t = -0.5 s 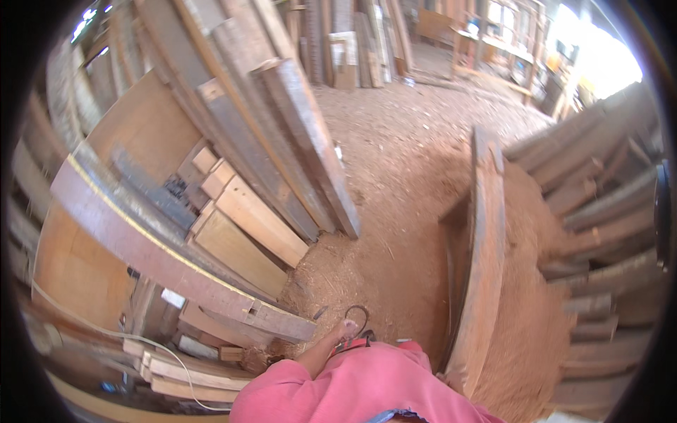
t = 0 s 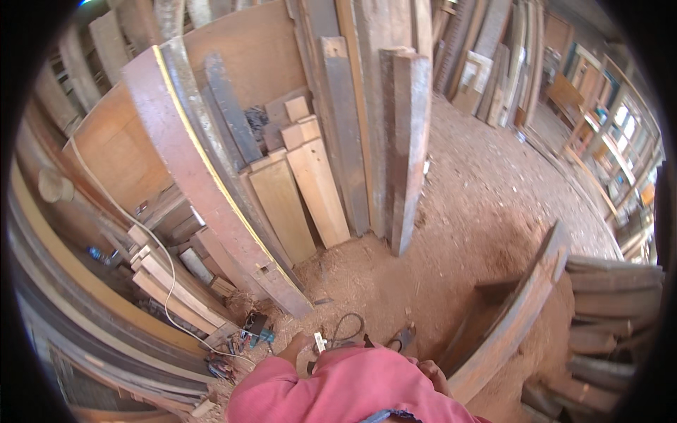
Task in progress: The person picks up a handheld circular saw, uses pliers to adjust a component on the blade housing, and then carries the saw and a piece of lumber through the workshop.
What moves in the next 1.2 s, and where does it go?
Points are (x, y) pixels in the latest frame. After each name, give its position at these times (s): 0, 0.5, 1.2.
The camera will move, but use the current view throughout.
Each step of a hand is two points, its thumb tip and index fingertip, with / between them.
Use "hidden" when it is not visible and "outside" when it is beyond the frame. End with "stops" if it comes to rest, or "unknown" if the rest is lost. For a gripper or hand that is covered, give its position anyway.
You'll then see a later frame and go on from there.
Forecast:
left hand: (313, 339)/(309, 342) (364, 323)/(362, 324) (346, 296)/(343, 299)
right hand: (427, 355)/(423, 358) (446, 302)/(445, 304) (438, 288)/(440, 286)

